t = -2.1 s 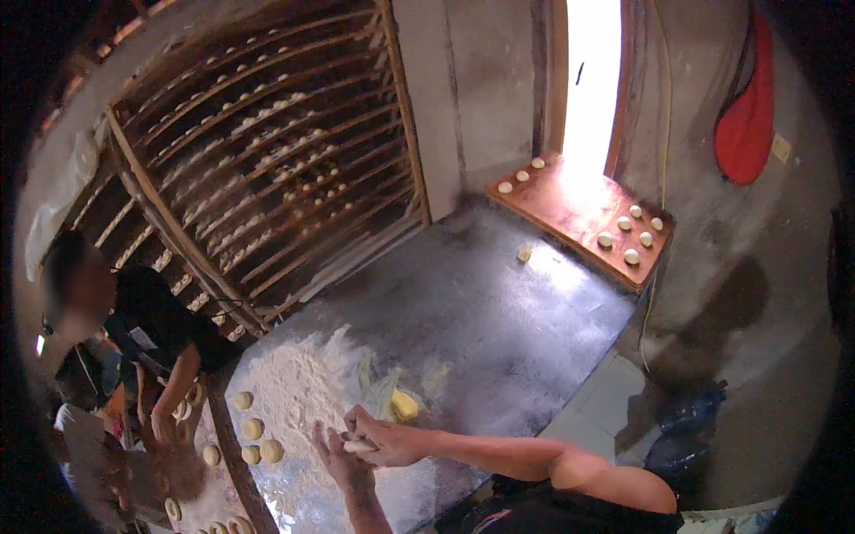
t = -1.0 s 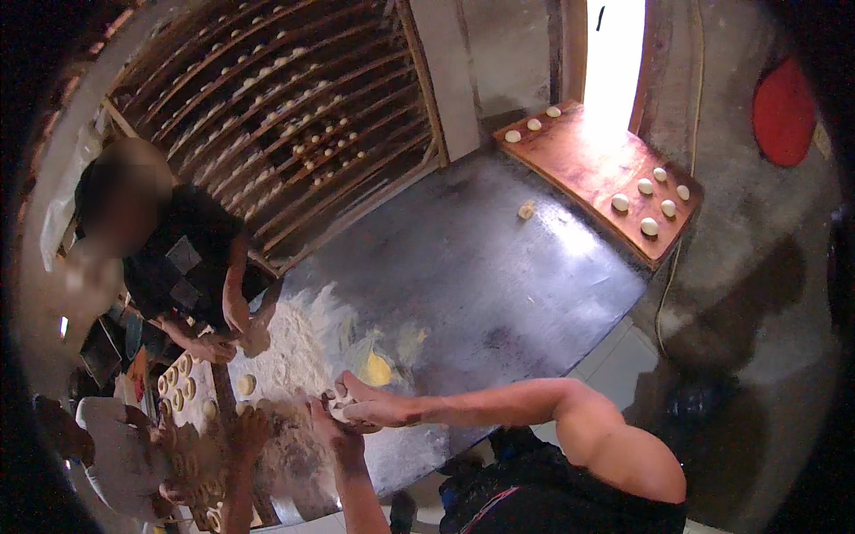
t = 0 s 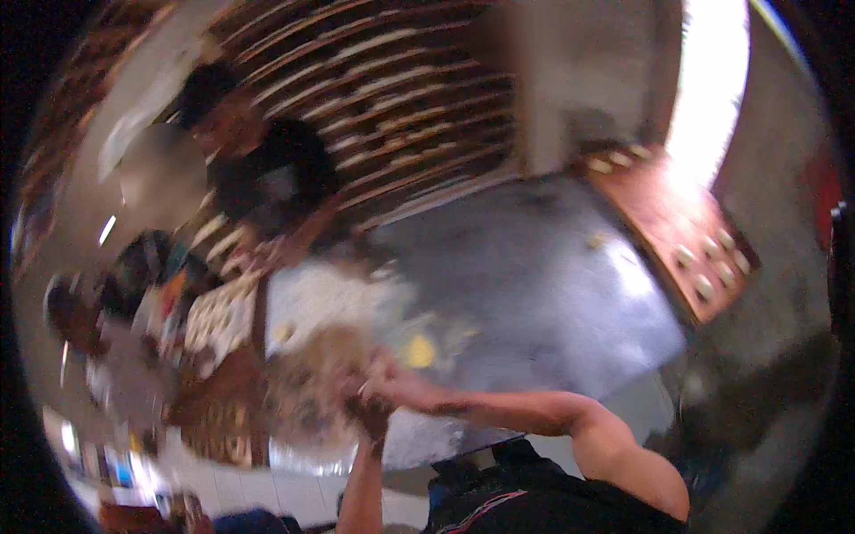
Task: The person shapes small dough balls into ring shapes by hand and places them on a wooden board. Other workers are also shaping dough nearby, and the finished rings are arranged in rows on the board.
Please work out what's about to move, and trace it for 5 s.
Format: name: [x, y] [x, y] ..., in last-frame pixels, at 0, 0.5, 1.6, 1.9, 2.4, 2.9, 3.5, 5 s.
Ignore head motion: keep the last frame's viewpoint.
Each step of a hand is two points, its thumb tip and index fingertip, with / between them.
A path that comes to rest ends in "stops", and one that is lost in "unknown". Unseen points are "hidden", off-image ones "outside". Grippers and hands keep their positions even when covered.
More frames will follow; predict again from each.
pale dough piece: [370, 387] [350, 402] [251, 380] [234, 383] stops
pale dough piece: [283, 331] [283, 331] [283, 334] [319, 372] [357, 376] [371, 372] [364, 373] [341, 421]
left hand: [361, 378]/[353, 365] [312, 391]/[290, 375] [240, 380]/[231, 368] [267, 377]/[260, 370] [362, 379]/[352, 372] [374, 378]/[339, 343] [374, 387]/[349, 356] [324, 407]/[308, 389]
right hand: [375, 374]/[366, 371] [338, 385]/[338, 386] [294, 329]/[295, 315] [326, 368]/[329, 348] [369, 379]/[375, 367] [382, 368]/[379, 346] [375, 362]/[383, 338] [344, 400]/[345, 391]

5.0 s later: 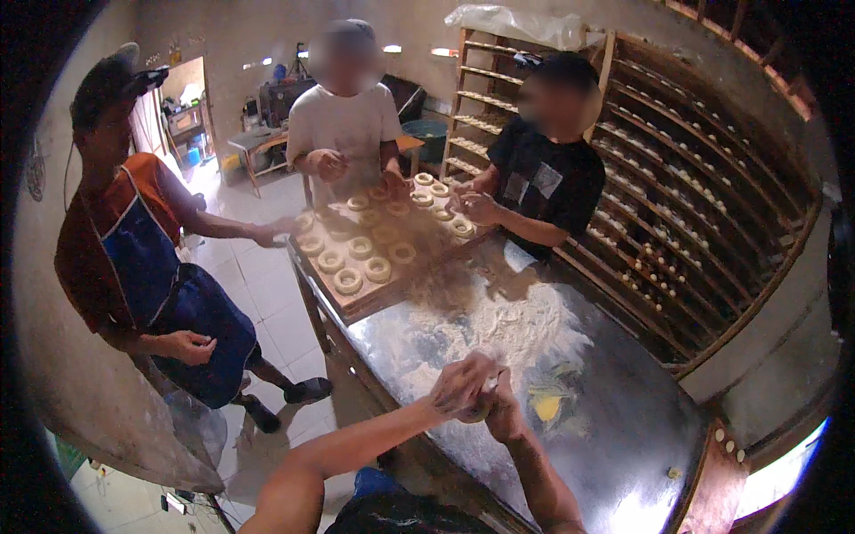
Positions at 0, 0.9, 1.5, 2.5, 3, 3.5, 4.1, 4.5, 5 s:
pale dough piece: [489, 387] [438, 225] hidden hidden hidden hidden hidden hidden hidden
pale dough piece: hidden hidden hidden [349, 291] [349, 291] [349, 291] [358, 287] [351, 295] [489, 347]
pale dough piece: hidden hidden hidden [374, 277] [374, 277] [374, 277] [376, 278] [367, 285] [466, 369]
left hand: [486, 364]/[490, 341] [430, 206]/[431, 189] [445, 243]/[452, 230] [277, 448]/[279, 447] [248, 435]/[251, 437] [253, 422]/[256, 422] [353, 300]/[362, 277] [351, 306]/[352, 295] [491, 349]/[490, 337]
right hand: [494, 375]/[496, 371] [457, 213]/[470, 208] [541, 328]/[529, 334] outside [383, 526]/[388, 531] [380, 477]/[388, 483] [381, 285]/[389, 271] [367, 292]/[383, 281] [484, 375]/[505, 367]

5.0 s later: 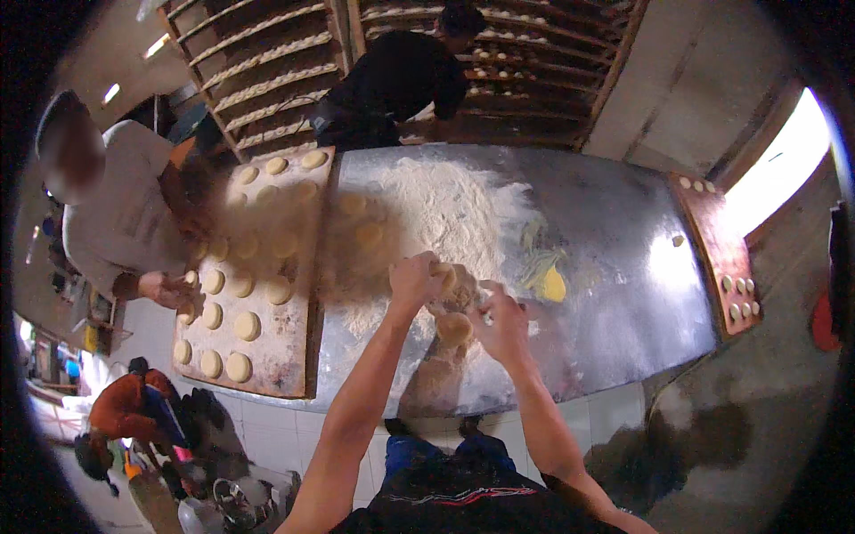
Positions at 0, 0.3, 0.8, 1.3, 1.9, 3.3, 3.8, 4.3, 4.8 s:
pale dough piece: [444, 278] [461, 288] [450, 312] [454, 325] [492, 333] [340, 380] [282, 366] [275, 371] [275, 371]
pale dough piece: [239, 366] [239, 366] [239, 366] [239, 366] [239, 366] [239, 366] [239, 366] [249, 364] [414, 282]
pale dough piece: [247, 324] [247, 324] [247, 324] [247, 324] [247, 324] [247, 324] [247, 324] [251, 325] [464, 285]
left hand: [447, 278]/[433, 266] [458, 293]/[450, 279] [446, 313]/[437, 258] [414, 297]/[387, 284] [464, 307]/[422, 275] [334, 385]/[304, 357] [280, 362]/[262, 358] [250, 363]/[234, 354] [410, 289]/[398, 283]
right hand: [472, 313]/[483, 287] [472, 292]/[469, 280] [444, 321]/[454, 294] [450, 342]/[455, 299] [482, 339]/[479, 305] [351, 367]/[335, 336] [316, 323]/[313, 290] [249, 322]/[245, 306] [456, 283]/[468, 263]

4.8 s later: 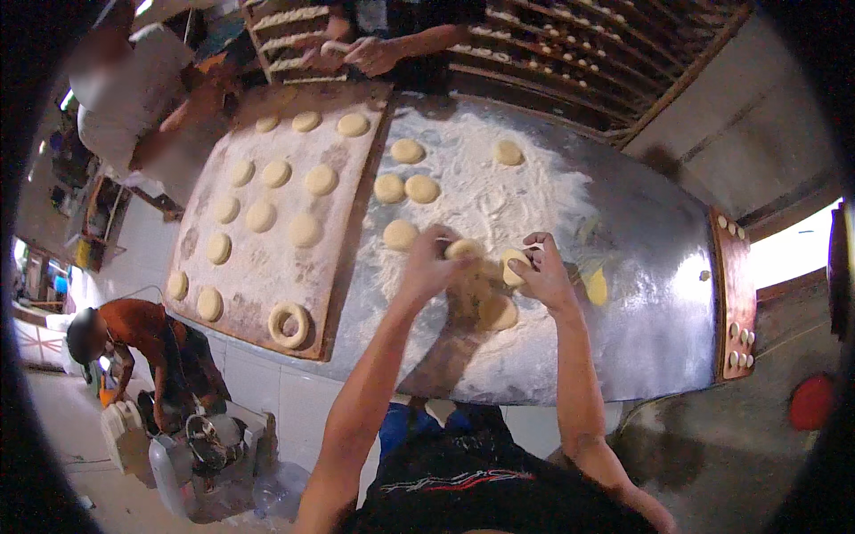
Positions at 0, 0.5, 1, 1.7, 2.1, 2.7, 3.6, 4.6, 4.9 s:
pale dough piece: [464, 252] [512, 274] [503, 282] [516, 319] [521, 337] [504, 373] [321, 360] [293, 332] [346, 345]
pale dough piece: [516, 267] hidden hidden hidden hidden [530, 277] stops
left hand: [459, 259]/[445, 249] [507, 281]/[499, 262] [489, 286]/[466, 229] [478, 296]/[449, 274] [475, 313]/[454, 290] [459, 338]/[433, 304] [303, 348]/[279, 315] [278, 313]/[276, 302] [293, 333]/[286, 316]
right hand: [506, 263]/[521, 244] [522, 281]/[520, 264] [504, 285]/[515, 259] [530, 331]/[526, 310] [552, 353]/[533, 334] [536, 381]/[514, 350] [306, 356]/[293, 322] [301, 325]/[299, 303] [360, 358]/[357, 320]

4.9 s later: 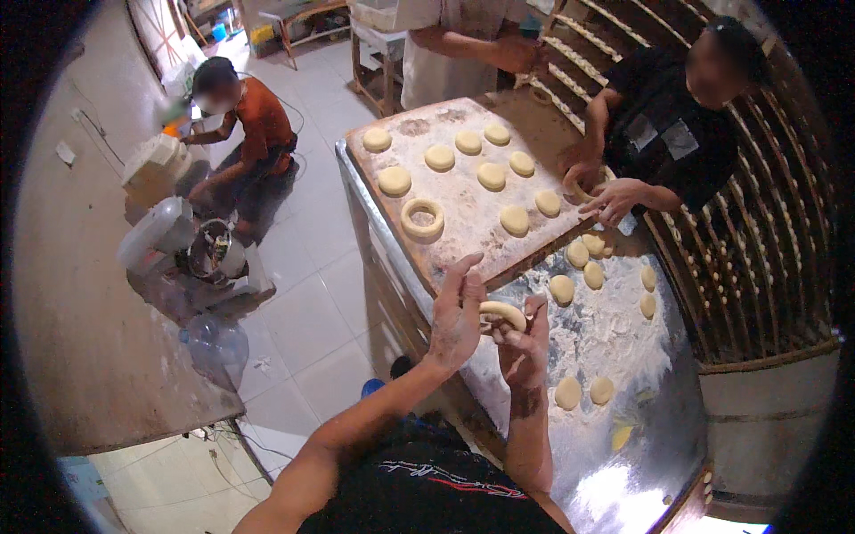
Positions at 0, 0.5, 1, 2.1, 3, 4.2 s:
pale dough piece: [501, 318] [504, 386] hidden [449, 263] stops
pale dough piece: [394, 180] [394, 180] [394, 180] [394, 180] [568, 423] [602, 413]
left hand: [478, 272]/[479, 257] [500, 358]/[502, 330] [493, 316]/[483, 270] [366, 188]/[348, 181] [530, 412]/[544, 408] [597, 403]/[636, 360]
right hand: [507, 335]/[521, 310] [517, 372]/[513, 364] [504, 321]/[487, 315] [414, 199]/[430, 187] [565, 425]/[584, 423] [600, 409]/[620, 407]

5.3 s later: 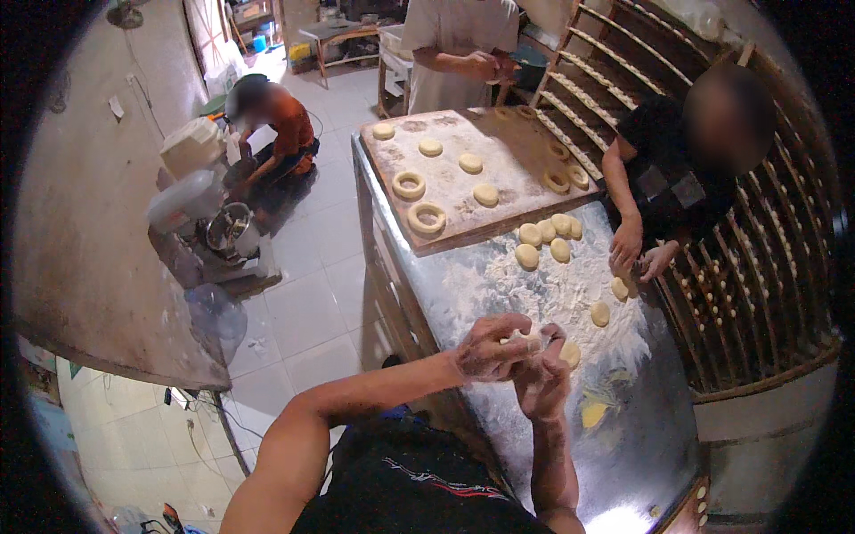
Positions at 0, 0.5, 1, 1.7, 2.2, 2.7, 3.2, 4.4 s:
pale dough piece: [529, 342] [491, 326] [447, 246] [394, 160] stops
pale dough piece: [383, 131] [383, 131] [383, 131] [383, 131] [384, 133] [438, 225] [575, 351] [563, 315]
left hand: [527, 317]/[532, 280] [482, 286]/[485, 255] [436, 202]/[434, 179] [388, 155]/[380, 143] [370, 158]/[359, 150] [381, 186]/[379, 178] [554, 342]/[572, 328] [560, 292]/[559, 268]
right hand: [556, 351]/[548, 334] [522, 319]/[523, 298] [463, 242]/[471, 231] [419, 146]/[432, 124] [392, 135]/[401, 127] [442, 233]/[446, 228] [575, 369]/[600, 369] [554, 327]/[580, 316]

